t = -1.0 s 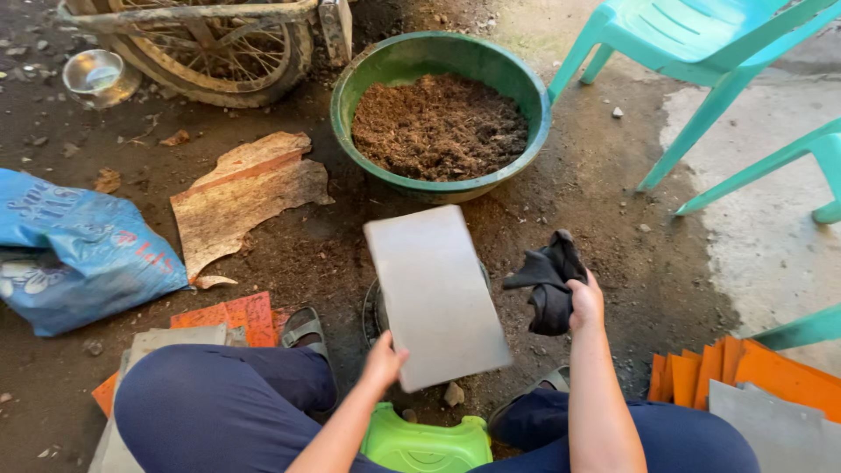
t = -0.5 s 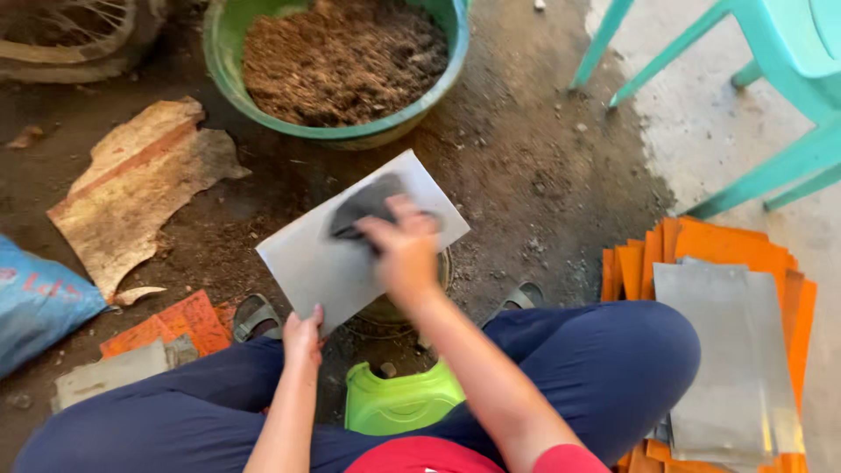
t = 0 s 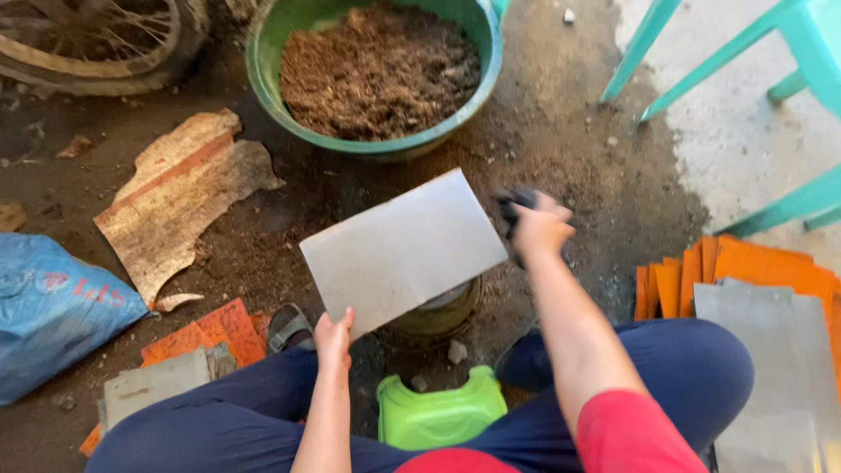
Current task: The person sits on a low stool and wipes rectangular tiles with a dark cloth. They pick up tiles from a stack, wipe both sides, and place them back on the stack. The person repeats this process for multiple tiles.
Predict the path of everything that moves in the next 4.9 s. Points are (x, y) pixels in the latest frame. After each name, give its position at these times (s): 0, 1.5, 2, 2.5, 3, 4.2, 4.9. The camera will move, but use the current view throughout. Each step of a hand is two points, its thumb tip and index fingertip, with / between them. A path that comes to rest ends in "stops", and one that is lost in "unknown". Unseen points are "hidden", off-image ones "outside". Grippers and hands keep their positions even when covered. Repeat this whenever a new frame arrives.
gray rectangular tile: (403, 254) (400, 252) (399, 239) (403, 205) (387, 209) (402, 192) (384, 191)
dark cloth: (518, 214) (405, 236) (539, 205) (327, 165) (537, 198) (494, 74) (469, 152)
left hand: (350, 300)/(345, 295) (321, 277)/(320, 281) (310, 215)/(302, 217) (305, 213)/(297, 204) (291, 223)/(289, 219) (372, 125)/(369, 60) (433, 132)/(414, 122)
right hand: (515, 215)/(529, 204) (424, 263)/(401, 246) (561, 195)/(548, 163) (391, 184)/(342, 161) (552, 181)/(545, 137) (424, 85)/(415, 65) (484, 168)/(490, 132)

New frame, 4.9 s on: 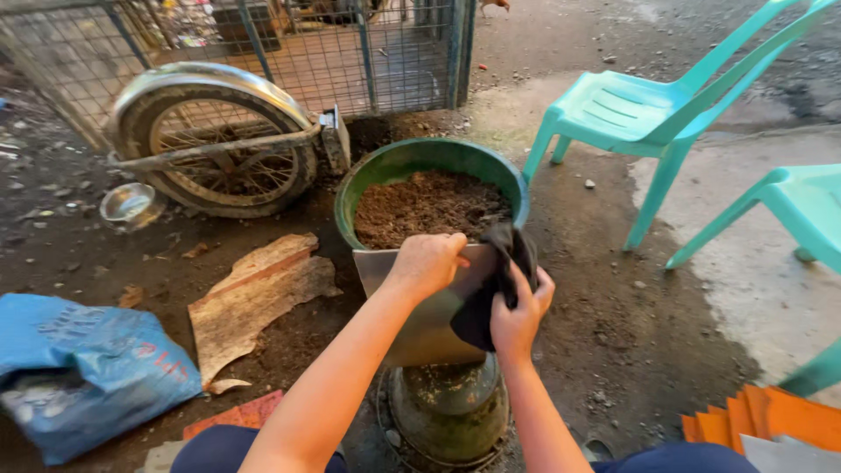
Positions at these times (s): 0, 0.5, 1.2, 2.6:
gray rectangular tile: (427, 305) (421, 301) (454, 378) (372, 341)
dark cloth: (499, 282) (542, 307) (411, 373) (504, 302)
left hand: (469, 262)/(455, 254) (374, 262)/(370, 260) (370, 373)/(374, 367) (287, 345)/(294, 349)
right hand: (511, 296)/(517, 268) (560, 306)/(548, 278) (419, 392)/(404, 380) (519, 307)/(517, 275)

